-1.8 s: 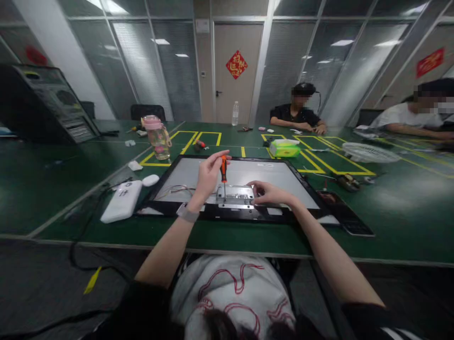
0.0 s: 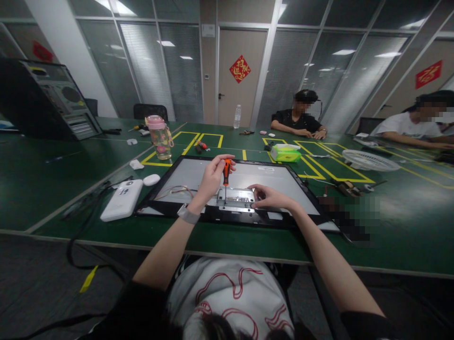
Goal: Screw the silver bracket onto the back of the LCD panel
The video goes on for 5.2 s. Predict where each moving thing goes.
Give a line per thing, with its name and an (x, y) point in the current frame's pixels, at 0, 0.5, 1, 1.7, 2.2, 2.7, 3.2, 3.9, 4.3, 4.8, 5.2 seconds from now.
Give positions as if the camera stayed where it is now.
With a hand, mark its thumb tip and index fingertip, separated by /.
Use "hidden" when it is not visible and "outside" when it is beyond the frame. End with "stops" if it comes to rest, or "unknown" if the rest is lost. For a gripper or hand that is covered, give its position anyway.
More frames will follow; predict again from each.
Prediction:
left hand: (226, 159)/(233, 158) (226, 160)/(232, 157) (222, 159)/(231, 157) (231, 164)/(233, 160) (231, 164)/(232, 160) (232, 165)/(231, 160) (233, 164)/(235, 161) (228, 161)/(237, 158) (230, 164)/(233, 160) (225, 160)/(231, 159) (230, 162)/(231, 159)

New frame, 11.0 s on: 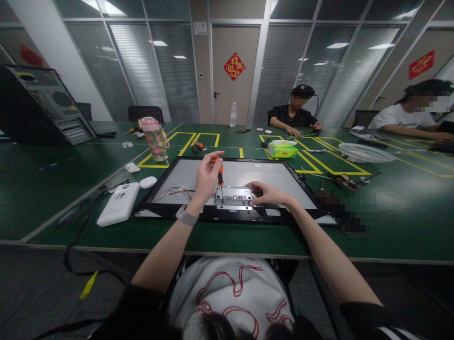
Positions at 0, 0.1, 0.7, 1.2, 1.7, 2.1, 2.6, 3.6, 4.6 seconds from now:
left hand: (221, 159)/(224, 155) (216, 157)/(223, 157) (229, 164)/(229, 160) (228, 163)/(231, 159) (223, 160)/(230, 158) (225, 161)/(229, 158) (229, 166)/(232, 160) (220, 162)/(227, 156) (224, 162)/(228, 156)

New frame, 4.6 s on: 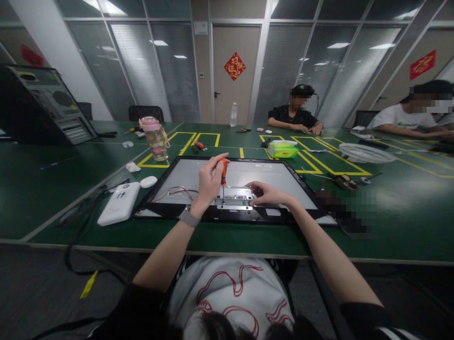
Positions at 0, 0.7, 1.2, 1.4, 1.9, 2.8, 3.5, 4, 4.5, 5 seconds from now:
orange and black screwdriver: (223, 178) (222, 178) (224, 178) (224, 177) (224, 178) (224, 178) (221, 174) (233, 177) (238, 180) (240, 182)
left hand: (224, 162)/(229, 156) (230, 165)/(231, 158) (228, 166)/(232, 160) (228, 166)/(231, 158) (229, 165)/(229, 158) (231, 168)/(231, 158) (229, 165)/(229, 154) (233, 169)/(228, 157) (241, 175)/(236, 164) (243, 177)/(239, 166)

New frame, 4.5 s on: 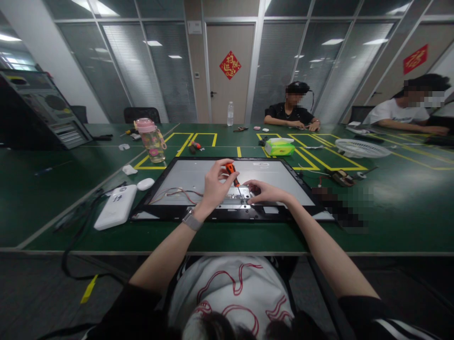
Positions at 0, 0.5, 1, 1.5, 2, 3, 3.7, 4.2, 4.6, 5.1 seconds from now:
orange and black screwdriver: (235, 179) (236, 181) (245, 180) (243, 178) (241, 180) stops
left hand: (238, 174)/(233, 163) (240, 176)/(236, 165) (249, 176)/(253, 165) (245, 164)/(253, 164) (245, 167)/(248, 166) (238, 162)/(243, 161) (235, 160)/(243, 159) (234, 159)/(241, 155) (239, 163)/(242, 159) (240, 163)/(243, 160)

